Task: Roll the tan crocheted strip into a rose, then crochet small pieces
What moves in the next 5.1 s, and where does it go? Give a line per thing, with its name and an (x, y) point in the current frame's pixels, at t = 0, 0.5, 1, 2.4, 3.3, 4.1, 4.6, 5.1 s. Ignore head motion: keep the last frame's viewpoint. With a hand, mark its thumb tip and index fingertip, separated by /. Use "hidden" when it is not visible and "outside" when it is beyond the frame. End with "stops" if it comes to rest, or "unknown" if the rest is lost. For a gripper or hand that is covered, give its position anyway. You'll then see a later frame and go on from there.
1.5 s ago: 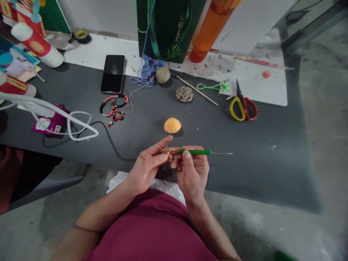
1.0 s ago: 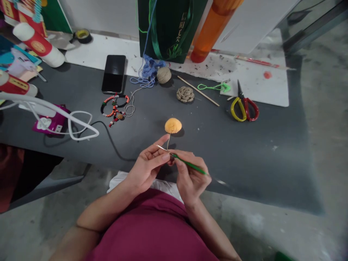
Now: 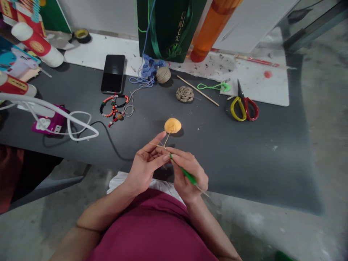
green-handled crochet hook: (187, 175) (200, 160) (195, 152) (187, 155) (217, 232) (209, 236) (199, 215) (184, 194)
yellow yarn ball: (173, 125) (173, 125) (173, 125) (173, 125) (148, 113) (154, 120) (165, 116) (191, 118)
small yellow crochet piece: (169, 154) (166, 155) (169, 153) (163, 152) (177, 186) (178, 190) (168, 174) (163, 165)
left hand: (171, 155)/(166, 134) (169, 154)/(167, 135) (173, 156)/(174, 138) (165, 148)/(165, 135) (192, 199)/(209, 191) (194, 208)/(213, 204) (177, 183)/(189, 174) (169, 169)/(180, 162)
right hand: (172, 161)/(171, 159) (184, 157)/(183, 155) (182, 149)/(180, 151) (175, 154)/(175, 150) (173, 139)/(169, 131) (203, 136)/(206, 133) (221, 148)/(239, 135) unknown

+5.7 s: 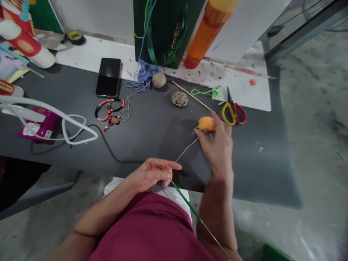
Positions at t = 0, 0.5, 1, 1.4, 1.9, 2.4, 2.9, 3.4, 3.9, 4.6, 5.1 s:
green-handled crochet hook: (186, 201) (188, 177) (182, 183) (213, 239) (212, 256) (206, 252) (199, 248) (198, 245) (178, 199) (180, 206) (189, 159)
yellow yarn ball: (206, 124) (188, 143) (181, 142) (175, 139) (160, 109) (141, 140) (140, 137) (164, 92) (158, 96) stops
small yellow crochet piece: (165, 173) (162, 158) (159, 165) (168, 205) (170, 222) (166, 215) (163, 208) (163, 206) (156, 173) (154, 177) (161, 155)
left hand: (171, 176)/(180, 169) (170, 160)/(175, 149) (163, 164)/(148, 168) (192, 219)/(172, 228) (195, 238)/(177, 247) (194, 238)/(172, 239) (187, 230)/(168, 227) (187, 231)/(167, 225) (161, 173)/(149, 172) (166, 175)/(175, 161) (167, 154)/(169, 140)
right hand: (199, 129)/(208, 116) (192, 148)/(184, 129) (175, 151)/(177, 131) (167, 147)/(170, 128) (185, 115)/(176, 103) (196, 120)/(191, 118) (188, 147)/(164, 147) (158, 148)/(153, 136) (168, 167)/(156, 157) (175, 136)/(174, 127) (168, 157)/(164, 154)

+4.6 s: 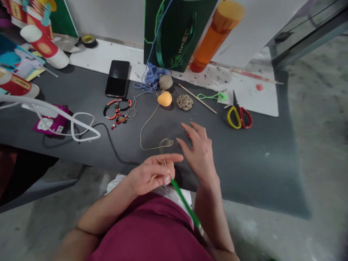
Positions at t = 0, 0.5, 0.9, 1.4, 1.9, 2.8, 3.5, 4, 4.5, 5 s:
green-handled crochet hook: (185, 203) (194, 159) (198, 161) (201, 152) (200, 153) (199, 153) stops
small yellow crochet piece: (160, 174) (167, 154) (172, 156) (176, 157) (177, 158) (175, 158) (174, 154) stops
left hand: (171, 173)/(180, 160) (173, 153)/(175, 140) (177, 157)/(173, 135) (176, 159)/(180, 145) (179, 168)/(180, 161) (176, 153)/(181, 142) (177, 156)/(176, 139) (175, 155)/(176, 140) (174, 153)/(175, 140) (175, 156)/(177, 142)
right hand: (181, 137)/(180, 128) (173, 156)/(170, 152) (178, 157)/(179, 154) (188, 151)/(189, 149) (188, 153)/(189, 150) (184, 152)/(184, 150) (183, 152)/(183, 151) (186, 152)/(186, 150) (184, 152)/(185, 150) (181, 154)/(183, 152)

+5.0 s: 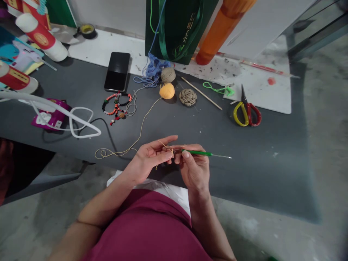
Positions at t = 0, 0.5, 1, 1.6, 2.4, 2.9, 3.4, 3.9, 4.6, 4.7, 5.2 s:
green-handled crochet hook: (198, 153) (198, 153) (199, 153) (199, 154) (204, 152) (208, 153) (209, 162) (201, 169) (190, 163) stops
small yellow crochet piece: (172, 152) (173, 152) (172, 151) (173, 151) (169, 152) (170, 151) (167, 151) (167, 151) (167, 148) stops
left hand: (174, 154)/(177, 138) (174, 152)/(178, 139) (175, 154)/(176, 137) (175, 153)/(173, 134) (170, 153)/(172, 133) (169, 153)/(172, 132) (165, 152)/(172, 133) (165, 152)/(172, 133) (165, 149)/(169, 130) stops
right hand: (181, 152)/(183, 149) (183, 153)/(185, 150) (185, 153)/(184, 151) (185, 152)/(184, 150) (191, 151)/(188, 152) (192, 152)/(189, 152) (187, 157)/(185, 156) (179, 159)/(176, 157) (174, 155)/(169, 152) (174, 154)/(169, 151) (175, 154)/(171, 149)

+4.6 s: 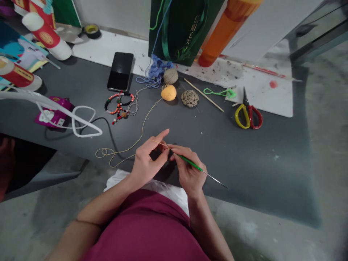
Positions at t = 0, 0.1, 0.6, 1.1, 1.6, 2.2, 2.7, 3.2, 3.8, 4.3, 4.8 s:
green-handled crochet hook: (191, 163) (189, 162) (191, 162) (200, 161) (191, 155) (189, 158) (183, 167) (180, 168) (176, 166) (179, 168) (181, 171)
small yellow crochet piece: (168, 148) (167, 147) (167, 146) (174, 139) (173, 134) (173, 132) (174, 143) (171, 144) (169, 141) (172, 143) (173, 145)
small green crocheted leaf: (230, 94) (230, 94) (230, 94) (230, 94) (230, 90) (186, 117) (178, 132) stops
left hand: (166, 149)/(171, 130) (166, 148)/(170, 129) (167, 147)/(168, 129) (176, 137)/(174, 123) (177, 130)/(177, 120) (178, 132)/(180, 121) (180, 141)/(180, 131) (177, 140)/(173, 130) (175, 140)/(178, 132) (178, 141)/(180, 133) (178, 143)/(178, 133)
right hand: (175, 155)/(171, 152) (175, 155)/(170, 151) (176, 155)/(172, 149) (181, 150)/(177, 145) (219, 97)/(218, 94) (188, 120)/(184, 118) (186, 130)/(177, 129) (186, 140)/(179, 134) (183, 133)/(178, 131) (184, 140)/(176, 134) (184, 143)/(177, 135)

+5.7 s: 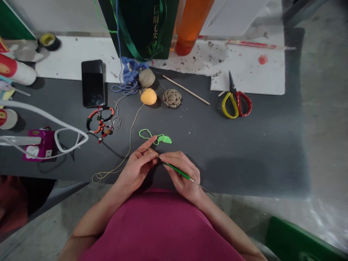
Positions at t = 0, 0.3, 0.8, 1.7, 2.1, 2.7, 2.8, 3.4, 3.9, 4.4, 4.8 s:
green-handled crochet hook: (178, 171) (179, 171) (185, 173) (188, 175) (189, 170) (185, 174) (186, 171) (186, 174) (185, 180) (182, 171) (183, 170)
small yellow crochet piece: (158, 156) (156, 156) (164, 162) (162, 162) (160, 161) (163, 162) (162, 162) (163, 162) (164, 161) (161, 164) (160, 163)
left hand: (158, 152)/(157, 137) (157, 153)/(154, 135) (166, 165)/(162, 139) (164, 165)/(162, 142) (163, 163)/(159, 137) (163, 163)/(158, 135) (162, 164)/(159, 136) (163, 164)/(159, 135) (165, 163)/(156, 133) (161, 166)/(160, 140) (161, 165)/(159, 141)
right hand: (166, 165)/(156, 160) (169, 166)/(162, 163) (169, 167)/(165, 164) (170, 167)/(166, 165) (171, 166)/(168, 164) (170, 167)/(168, 165) (171, 166)/(170, 165) (170, 167)/(168, 165) stops

